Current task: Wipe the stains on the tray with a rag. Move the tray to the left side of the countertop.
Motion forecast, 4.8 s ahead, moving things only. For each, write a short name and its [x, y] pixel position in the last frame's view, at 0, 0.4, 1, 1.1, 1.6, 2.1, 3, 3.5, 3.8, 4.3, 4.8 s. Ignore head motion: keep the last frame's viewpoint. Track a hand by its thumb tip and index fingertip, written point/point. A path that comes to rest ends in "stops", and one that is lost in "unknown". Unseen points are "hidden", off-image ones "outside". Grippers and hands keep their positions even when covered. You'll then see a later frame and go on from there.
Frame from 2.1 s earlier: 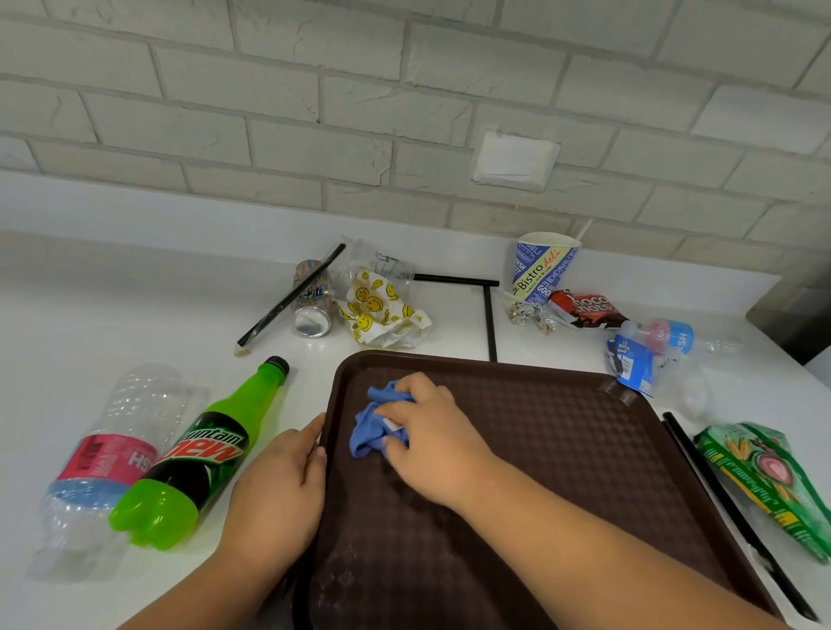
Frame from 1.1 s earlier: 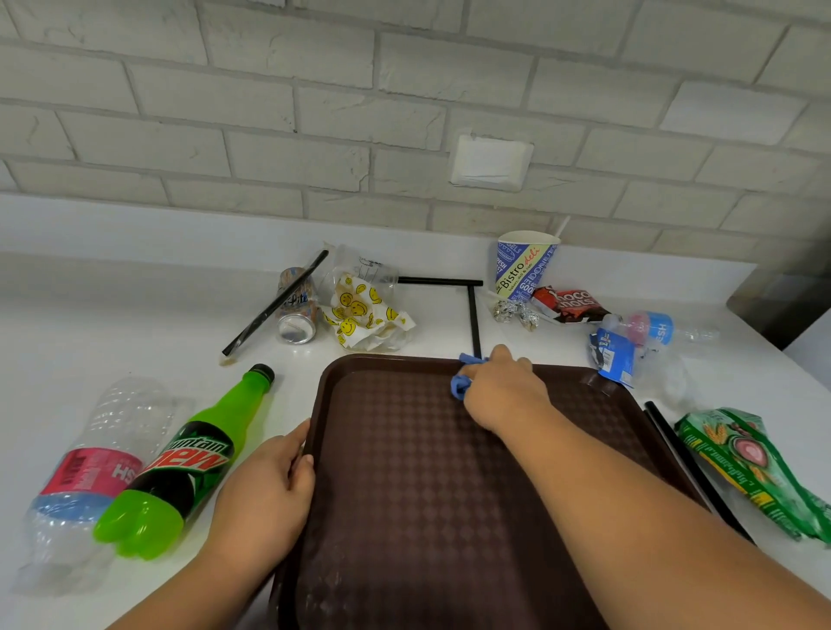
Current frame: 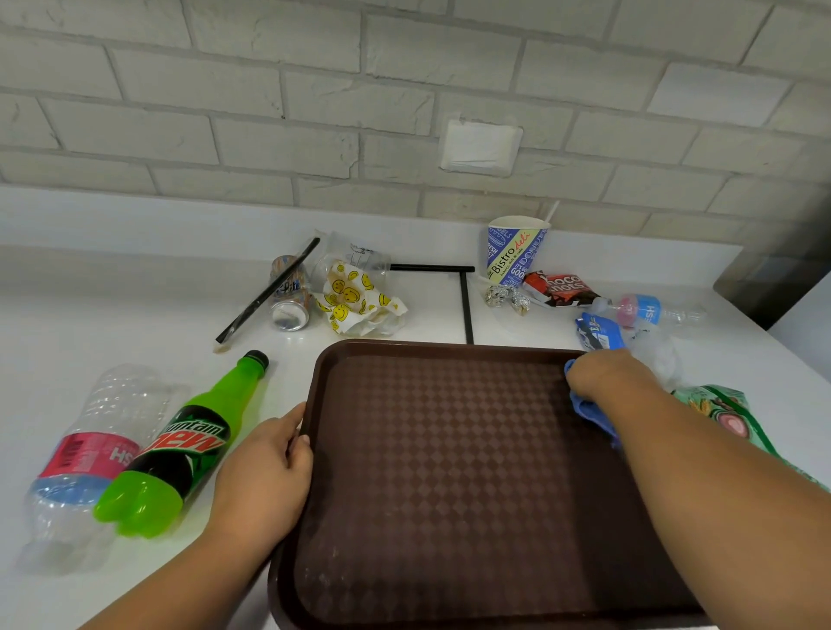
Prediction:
blue rag: [587, 405] [549, 429] [633, 491] [623, 497] [541, 326] [468, 347] [332, 358] [509, 421] [651, 477] outside hidden
left hand: [303, 431]/[310, 391] [302, 426]/[310, 388] [311, 435]/[301, 395] [315, 438]/[302, 396] [309, 447]/[309, 404] [308, 450]/[317, 416] [310, 458]/[327, 416] [306, 457]/[304, 410] [312, 476]/[309, 422] outside outside
right hand: [576, 394]/[593, 390] [538, 403]/[538, 418] [612, 455]/[585, 445] [603, 461]/[578, 448] [554, 322]/[564, 282] [475, 347]/[479, 341] [348, 370]/[349, 355] [516, 390]/[513, 398] [683, 429]/[628, 421] outside unknown

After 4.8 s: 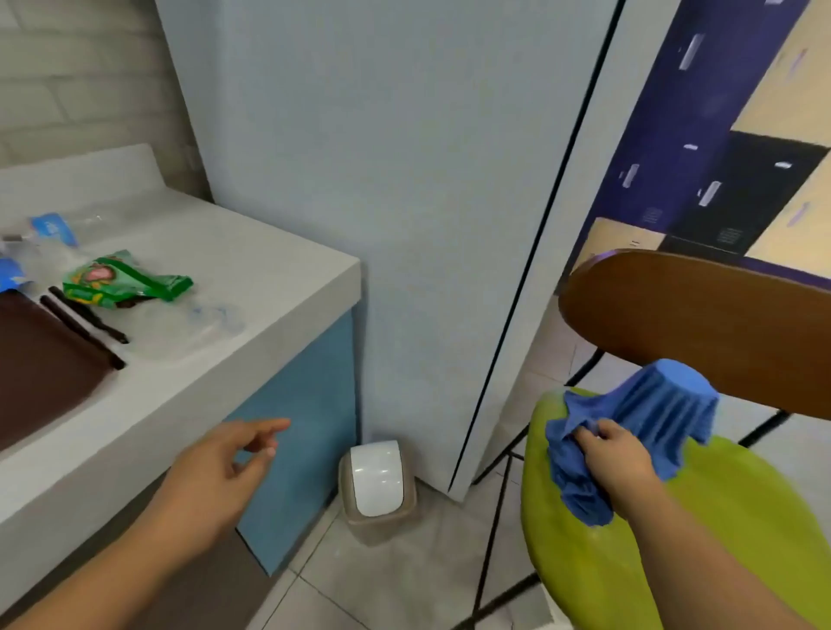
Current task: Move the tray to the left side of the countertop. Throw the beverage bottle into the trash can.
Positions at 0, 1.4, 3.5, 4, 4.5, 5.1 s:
brown plastic tray: [39, 370] outside hidden hidden hidden hidden
left hand: [275, 448]/[296, 430] outside unknown
right hand: [576, 427]/[586, 449] [95, 361]/[117, 353] unknown

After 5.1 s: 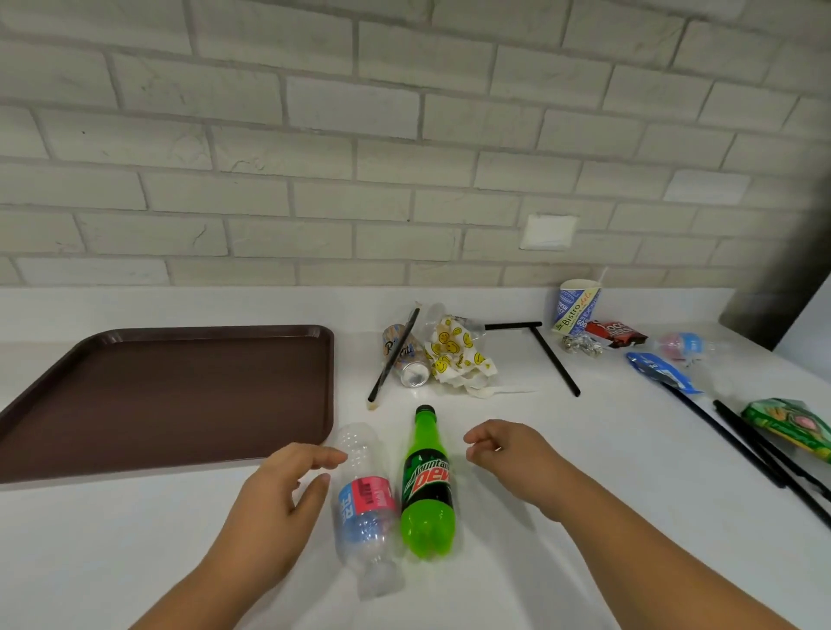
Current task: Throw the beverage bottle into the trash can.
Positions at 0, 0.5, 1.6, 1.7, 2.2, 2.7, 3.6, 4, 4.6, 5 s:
clear bottle with pink and blue label: [365, 504] [369, 513] [629, 561] [678, 580] outside outside outside outside hidden hidden
green Mountain Dew bottle: [427, 481] [443, 487] [743, 586] [787, 602] outside outside outside outside outside outside
left hand: [325, 475]/[350, 464] [323, 569]/[402, 501] [687, 544]/[657, 523] [733, 552]/[702, 539] outside outside outside outside outside outside
right hand: [468, 449]/[462, 440] [431, 473]/[438, 460] [766, 607]/[743, 530] outside/[783, 540] outside outside outside outside outside outside

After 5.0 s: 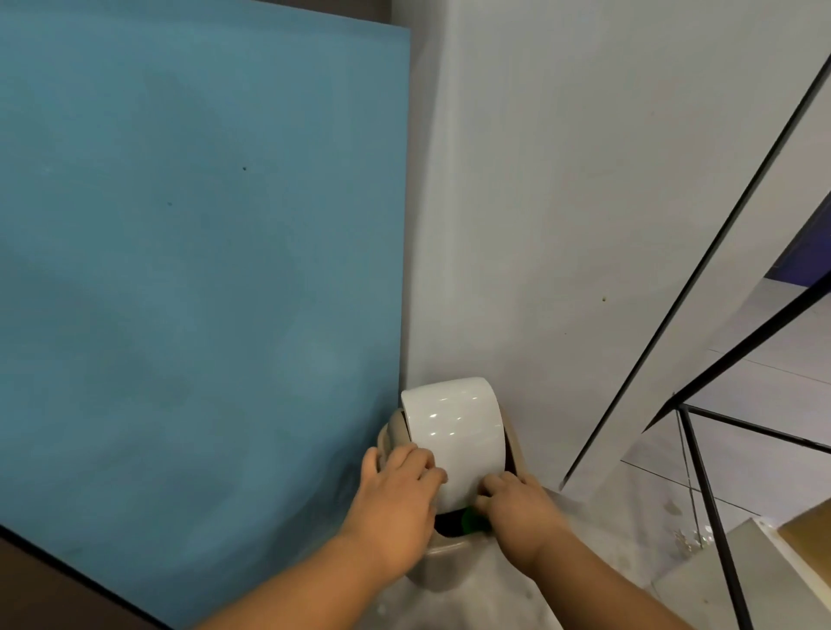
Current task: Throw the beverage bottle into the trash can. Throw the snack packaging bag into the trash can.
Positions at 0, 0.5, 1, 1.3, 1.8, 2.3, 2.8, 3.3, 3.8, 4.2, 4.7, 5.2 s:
left hand: [433, 494]/[447, 467] [416, 521]/[429, 489] [418, 516]/[420, 491] [420, 449]/[418, 446] unknown
right hand: [494, 513]/[475, 496] [487, 495]/[474, 491] [515, 437]/[500, 432] [573, 325]/[551, 332] outside unknown

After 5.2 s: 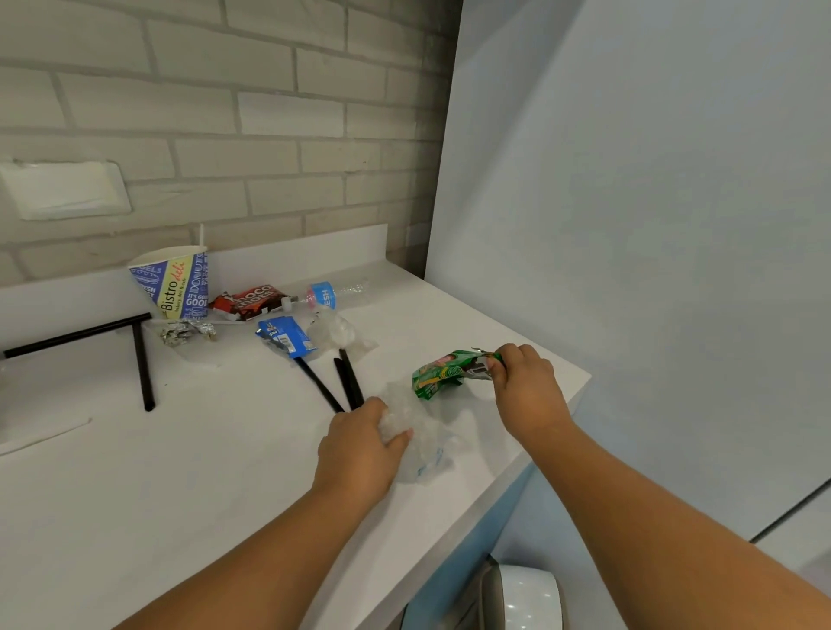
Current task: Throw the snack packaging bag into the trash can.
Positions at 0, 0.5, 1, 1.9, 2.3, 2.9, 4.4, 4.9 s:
white trash can swing lid: [530, 600] [530, 600] [530, 600] [530, 600] [536, 591] [530, 597] [541, 585] [532, 600]
crumpled clear plastic bag: [418, 433] [441, 404] [527, 457] [510, 629] outside outside [515, 620] outside
green Milo snack bag: [453, 372] [506, 375] [599, 449] outside outside outside hidden outside
left hand: [410, 421]/[393, 412] [436, 406]/[423, 397] [510, 448]/[519, 411] [497, 604]/[507, 610] [497, 617]/[496, 600] [493, 623]/[504, 613] outside/[496, 617] outside/[496, 626]
right hand: [497, 354]/[497, 360] [546, 336]/[549, 343] [643, 401]/[647, 406] [583, 621]/[573, 617] outside outside outside/[509, 617] outside

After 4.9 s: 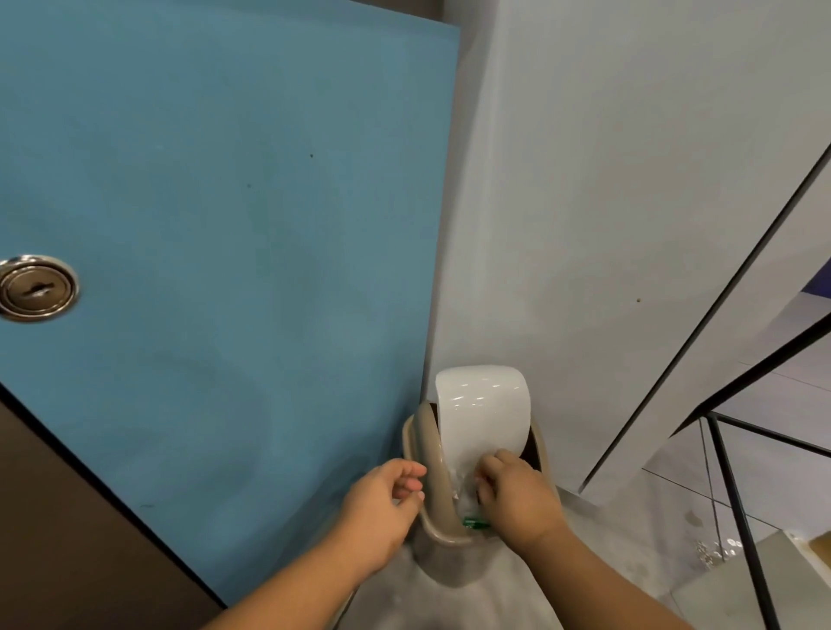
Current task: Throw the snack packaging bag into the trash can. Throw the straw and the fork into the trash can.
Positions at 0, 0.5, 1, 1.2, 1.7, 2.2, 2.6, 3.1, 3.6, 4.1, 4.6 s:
white trash can swing lid: [483, 422] [493, 381] [493, 381] [493, 381] [493, 381] hidden hidden hidden hidden hidden hidden
left hand: [419, 490]/[429, 471] [483, 444]/[502, 422] outside unknown
right hand: [478, 471]/[477, 475] [564, 395]/[550, 398] [685, 6]/[698, 68] outside unknown

